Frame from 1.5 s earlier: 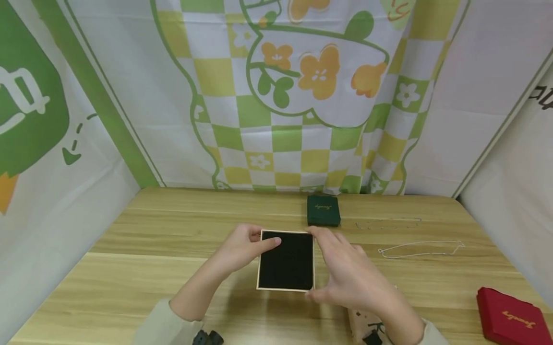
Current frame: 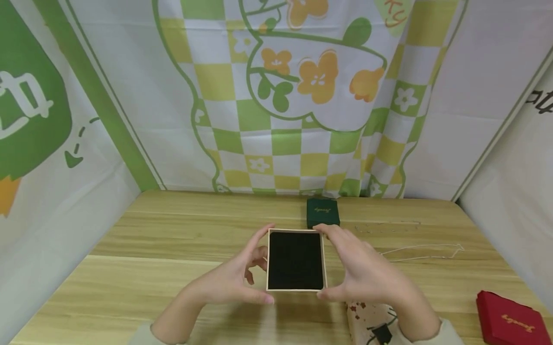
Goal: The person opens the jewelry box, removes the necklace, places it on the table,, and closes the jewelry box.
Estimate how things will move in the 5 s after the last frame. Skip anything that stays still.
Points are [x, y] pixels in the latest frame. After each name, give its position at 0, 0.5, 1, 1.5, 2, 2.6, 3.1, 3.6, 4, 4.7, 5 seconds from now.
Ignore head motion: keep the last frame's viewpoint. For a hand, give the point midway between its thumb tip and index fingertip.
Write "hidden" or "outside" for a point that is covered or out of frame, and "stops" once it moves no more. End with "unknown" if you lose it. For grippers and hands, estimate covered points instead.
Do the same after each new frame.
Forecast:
cream jewelry box base with black lining: [296, 260] [292, 261] [289, 259] [285, 248] [288, 248] [291, 251] [290, 251] [293, 253] [284, 254] hidden hidden
cream floral box lid: [372, 323] [372, 323] [372, 323] [372, 323] [372, 323] [366, 316] [359, 269] [331, 244] [305, 238] [289, 244] [287, 246]
right hand: [309, 256] [305, 257] [303, 254] [322, 250] [350, 297] [351, 319] [353, 277] [330, 253] [305, 249] [285, 253] [284, 255]

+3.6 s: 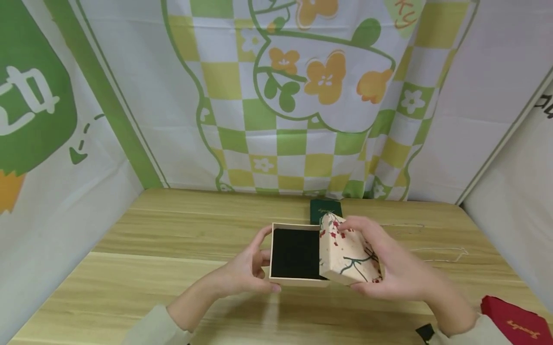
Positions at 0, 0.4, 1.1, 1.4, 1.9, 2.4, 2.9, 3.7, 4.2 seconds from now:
cream floral box lid: [349, 251] [324, 246] [305, 251] [303, 252] [302, 254] [305, 252] [310, 252] [313, 252] [325, 240]
left hand: [271, 252] [275, 253] [278, 254] [278, 254] [277, 254] [276, 251] [280, 243] [287, 237] [296, 232]
right hand: [336, 255] [311, 251] [291, 255] [289, 256] [286, 258] [313, 226] [316, 240] [319, 231] [335, 226]

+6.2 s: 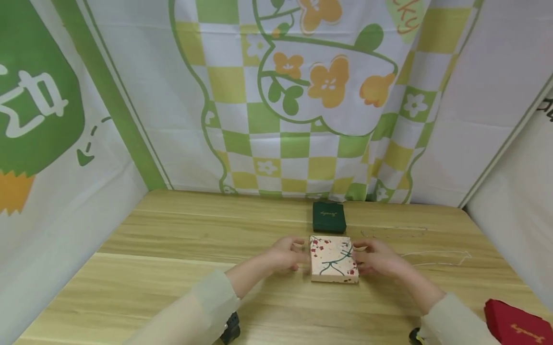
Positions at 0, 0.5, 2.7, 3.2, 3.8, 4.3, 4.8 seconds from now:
red box lid with gold lettering: [520, 326] [520, 326] hidden hidden [467, 301] [445, 293] [428, 283]
left hand: [300, 249] [307, 262] [399, 280] [415, 277] [424, 277] [422, 275] [406, 271]
right hand: [344, 247] [370, 240] unknown

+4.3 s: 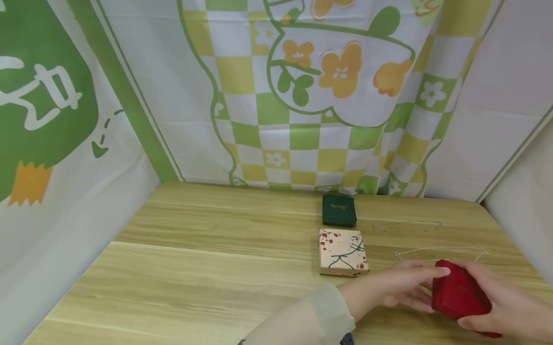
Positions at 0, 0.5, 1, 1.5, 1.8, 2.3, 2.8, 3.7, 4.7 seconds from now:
red box lid with gold lettering: [460, 291] [442, 281] [421, 267] [401, 258] [385, 254] [357, 248] [337, 247] [337, 250] [334, 253]
left hand: [435, 272] [419, 267] [399, 256] [381, 248] [365, 244] [335, 237] [312, 232] [314, 249] [310, 253]
right hand: [441, 286] [424, 277] [403, 266] [382, 257] [367, 251] [342, 244] [329, 240] [328, 249] [325, 252]

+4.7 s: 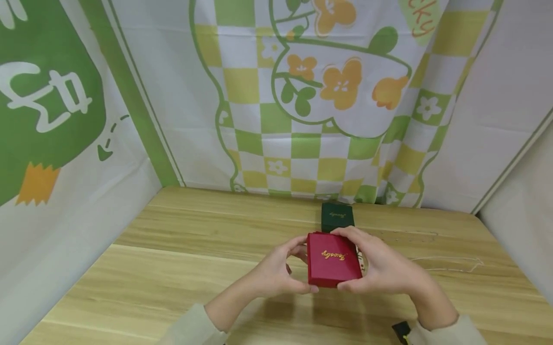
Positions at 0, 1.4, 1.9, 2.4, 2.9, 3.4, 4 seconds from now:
red box lid with gold lettering: [334, 258] [341, 248] [353, 234] [345, 256] [314, 283] [300, 304] [292, 309]
red jewelry box base: [332, 284] [314, 261] [310, 251] [280, 231] [273, 232] [269, 230] [267, 229]
black foam pad with butterfly necklace: hidden [309, 253] [309, 249] [280, 229] [273, 230] [269, 228] [267, 227]
left hand: [310, 259] [300, 252] [284, 247] [259, 233] [254, 233] [249, 231] [245, 230]
right hand: [325, 257] [331, 247] [344, 235] [336, 255] [306, 279] [292, 298] [284, 306]

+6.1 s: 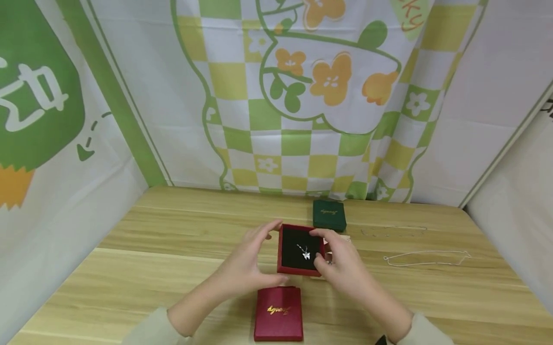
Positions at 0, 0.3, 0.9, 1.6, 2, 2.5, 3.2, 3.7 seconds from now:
red jewelry box base: [302, 251] [302, 257] [308, 262] [310, 269] [314, 276] [322, 278] [336, 297] [342, 310]
black foam pad with butterfly necklace: [302, 249] [301, 257] [308, 260] [310, 262] [315, 253] [334, 243] [358, 232] [364, 232]
left hand: [278, 246] [282, 254] [289, 260] [291, 262] [294, 266] [303, 275] [318, 290] [324, 304]
right hand: [304, 243] [305, 250] [312, 255] [313, 245] [320, 234] [338, 223] [363, 213] [371, 212]

